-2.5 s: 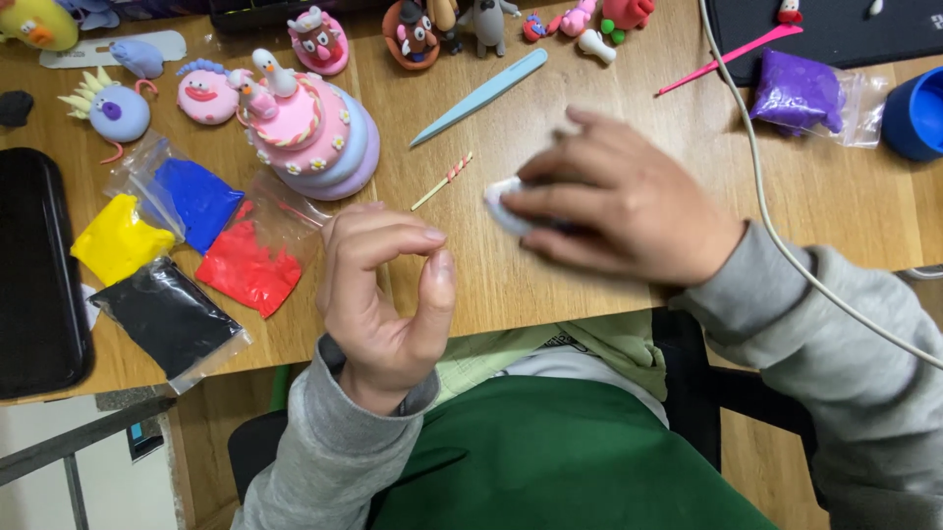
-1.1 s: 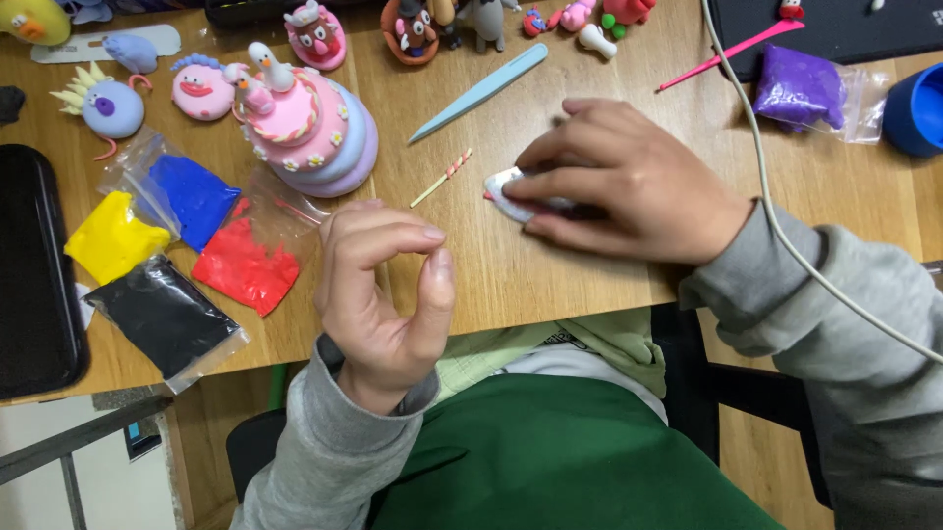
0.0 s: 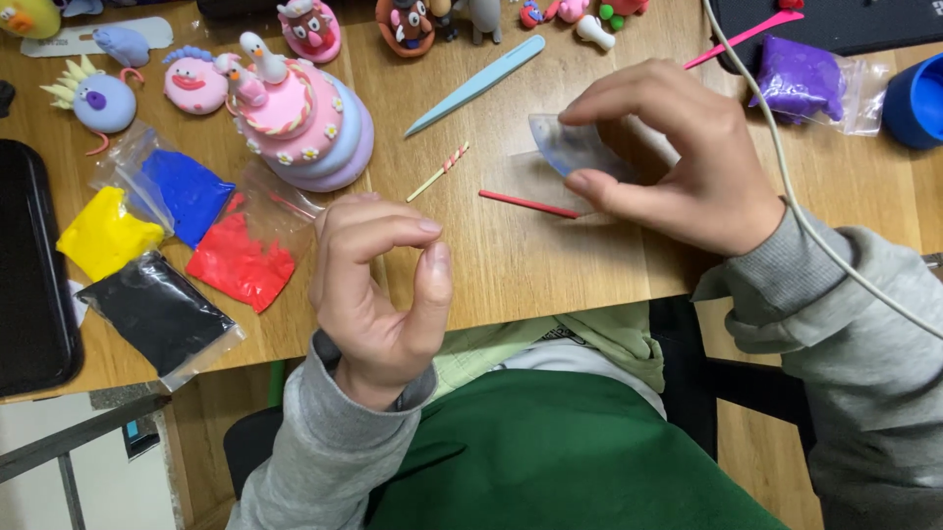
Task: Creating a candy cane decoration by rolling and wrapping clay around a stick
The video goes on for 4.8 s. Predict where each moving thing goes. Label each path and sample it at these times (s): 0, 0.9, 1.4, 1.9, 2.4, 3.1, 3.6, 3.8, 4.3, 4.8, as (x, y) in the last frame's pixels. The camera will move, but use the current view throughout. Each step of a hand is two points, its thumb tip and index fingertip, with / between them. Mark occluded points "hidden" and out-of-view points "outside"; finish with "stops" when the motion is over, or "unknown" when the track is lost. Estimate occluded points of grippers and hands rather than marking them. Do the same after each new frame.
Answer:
clear plastic scraper: (578, 150) (516, 186) (561, 173) (536, 196) (530, 253) (521, 240) (509, 200) (504, 232) (548, 192) (531, 250)
thin red clay strip: (529, 203) (529, 203) (529, 203) (515, 198) (511, 228) (503, 217) (508, 221) (510, 222) (515, 226) (504, 232)
right hand: (568, 176)/(573, 119) (501, 217)/(496, 175) (554, 205)/(544, 152) (527, 233)/(522, 182) (531, 289)/(517, 242) (514, 272)/(500, 216) (502, 232)/(480, 189) (501, 262)/(471, 219) (544, 225)/(529, 172) (535, 278)/(513, 244)

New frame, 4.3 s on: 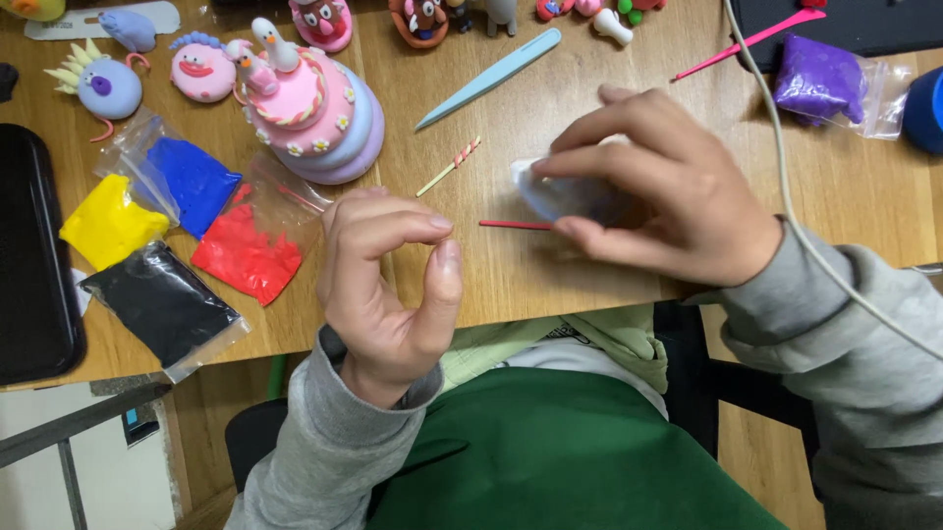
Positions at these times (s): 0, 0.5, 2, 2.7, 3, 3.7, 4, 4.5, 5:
clear plastic scraper: (563, 191) (542, 250) (551, 224) (596, 177) (654, 176) (715, 156) (730, 153) (650, 195) (586, 220)
thin red clay strip: (528, 225) (516, 231) (514, 205) (535, 211) (543, 212) (547, 216) (553, 215) (545, 190) (541, 189)
left hand: (443, 244)/(436, 234) (442, 235)/(438, 223) (456, 128)/(489, 100) (417, 116)/(446, 109) (506, 208)/(513, 188) (540, 210)/(521, 210) (547, 206)/(518, 220) (541, 207)/(521, 197) (515, 220)/(495, 210)
right hand: (557, 225)/(543, 170) (546, 278)/(524, 243) (541, 253)/(527, 198) (586, 208)/(583, 139) (635, 191)/(641, 136) (776, 112)/(692, 124) (750, 144)/(708, 122) (640, 202)/(645, 161) (568, 225)/(571, 188)

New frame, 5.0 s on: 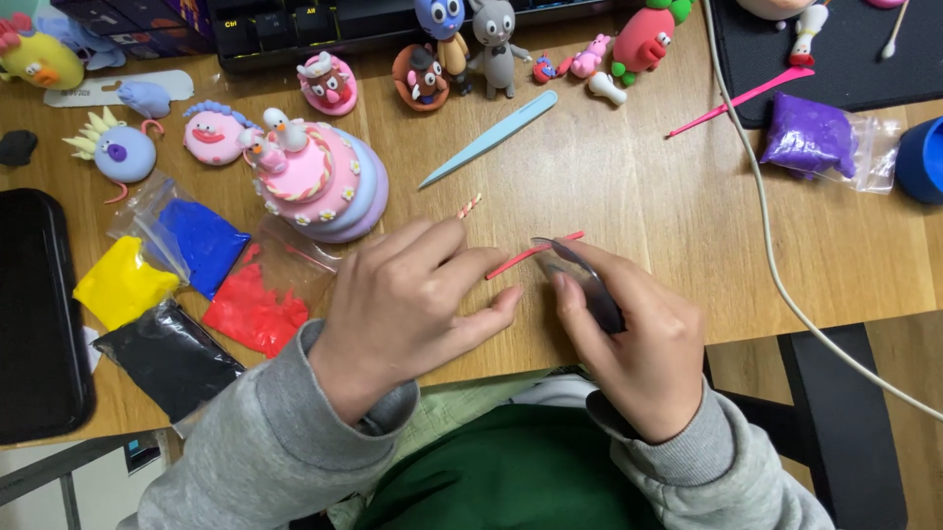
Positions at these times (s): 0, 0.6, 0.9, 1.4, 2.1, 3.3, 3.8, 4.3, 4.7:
clear plastic scraper: (581, 278) (567, 280) (563, 279) (563, 278) (711, 238) (739, 308) (653, 226) (623, 263) (557, 263)
thin red clay strip: (535, 250) (531, 251) (530, 252) (541, 241) (556, 234) (569, 237) (547, 233) (568, 258) hidden
short red clay piece: hidden hidden hidden hidden (510, 284) (705, 198) stops
left hand: (511, 279)/(491, 270) (519, 280)/(500, 262) (520, 272)/(500, 261) (516, 265)/(498, 268) (517, 282)/(507, 282) (550, 267)/(549, 246) (543, 246)/(526, 247) (544, 263)/(543, 257) (482, 267)/(492, 266)
right hand: (563, 283)/(565, 246) (556, 277)/(550, 248) (549, 278)/(548, 248) (548, 275)/(545, 246) (709, 242)/(735, 223) (765, 332)/(738, 282) (671, 243)/(660, 207) (607, 291)/(614, 220) (540, 296)/(542, 231)

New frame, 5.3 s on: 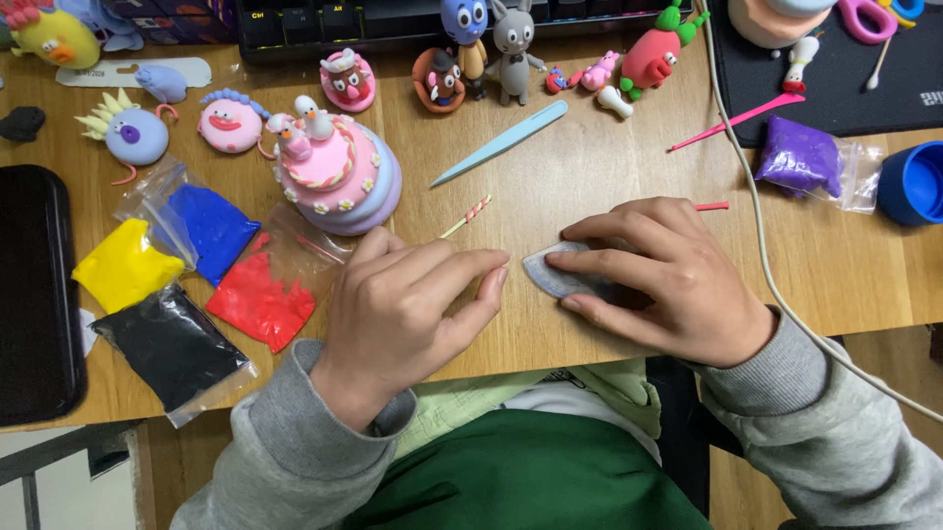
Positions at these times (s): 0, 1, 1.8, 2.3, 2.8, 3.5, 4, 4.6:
clear plastic scraper: (570, 272) (565, 286) (564, 277) (566, 242) (566, 278) (557, 288) (558, 244) (589, 248)
thin red clay strip: hidden (561, 274) (557, 265) (565, 267) (573, 270) (551, 272) (555, 254) (558, 274)
left hand: (494, 262)/(501, 263) (486, 252)/(491, 256) (465, 243)/(477, 245) (464, 245)/(477, 250) (465, 248)/(480, 249) (469, 249)/(482, 254) (469, 250)/(482, 255) (460, 242)/(469, 246)
right hand: (568, 300)/(554, 256) (563, 319)/(562, 284) (561, 312)/(565, 273) (558, 273)/(559, 243) (565, 310)/(561, 253) (559, 319)/(549, 277) (554, 275)/(548, 236) (592, 279)/(585, 219)

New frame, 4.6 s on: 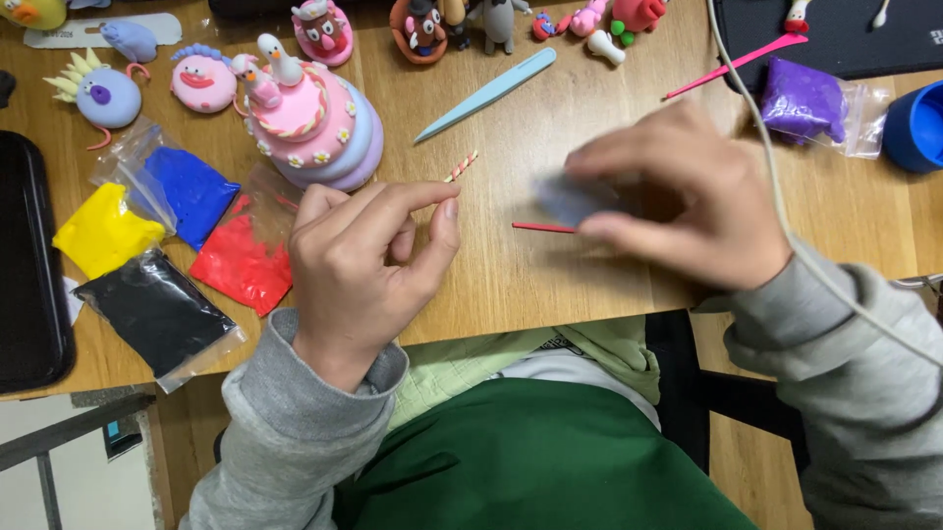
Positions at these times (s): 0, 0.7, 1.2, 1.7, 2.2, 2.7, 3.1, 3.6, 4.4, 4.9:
clear plastic scraper: (578, 200) (545, 230) (546, 199) (542, 242) (576, 164) (556, 179) (583, 128) (567, 160) (539, 223) (556, 224)
thin red clay strip: (547, 228) (545, 220) (542, 206) (531, 223) (571, 151) (553, 180) (558, 171) (547, 168) (527, 197) (544, 214)
left hand: (443, 196)/(451, 199) (444, 198)/(456, 203) (447, 203)/(459, 205) (447, 203)/(459, 205) (438, 191)/(446, 196) (439, 195)/(448, 199) (433, 195)/(440, 192) (420, 197)/(419, 173) (426, 200)/(427, 183) (425, 199)/(428, 186)
right hand: (581, 233)/(573, 170) (548, 269)/(544, 209) (539, 239)/(546, 171) (536, 283)/(546, 221) (587, 192)/(596, 132) (540, 212)/(550, 164) (577, 146)/(590, 99) (550, 184)/(566, 138) (529, 267)/(536, 202) (536, 255)/(562, 198)

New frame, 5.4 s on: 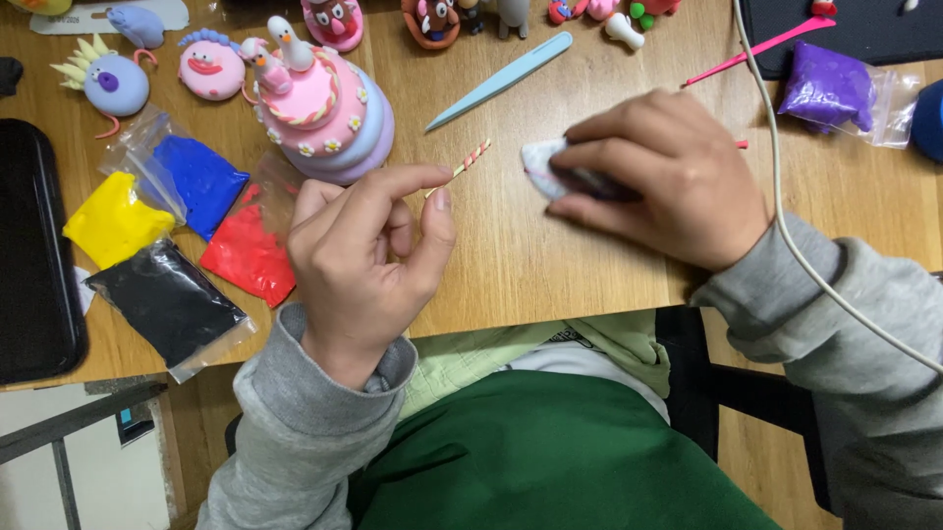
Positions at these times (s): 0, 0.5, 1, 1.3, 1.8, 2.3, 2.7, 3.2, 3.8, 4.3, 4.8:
clear plastic scraper: (567, 171) (555, 180) (615, 148) (586, 186) (549, 187) (534, 231) (604, 151) (553, 226) (601, 172) (541, 230) (568, 185)
thin red clay strip: (553, 177) (540, 184) (553, 206) (553, 206) (539, 210) (526, 213) (552, 210) (534, 212) (555, 218) (525, 213) (541, 226)
right hand: (547, 210)/(559, 159) (537, 230)/(559, 172) (603, 166)/(631, 120) (570, 225)/(581, 169) (535, 221)/(535, 175) (524, 262)/(518, 212) (603, 180)/(623, 113) (548, 262)/(548, 213) (588, 198)/(607, 145) (529, 261)/(527, 224) (562, 223)/(559, 170)

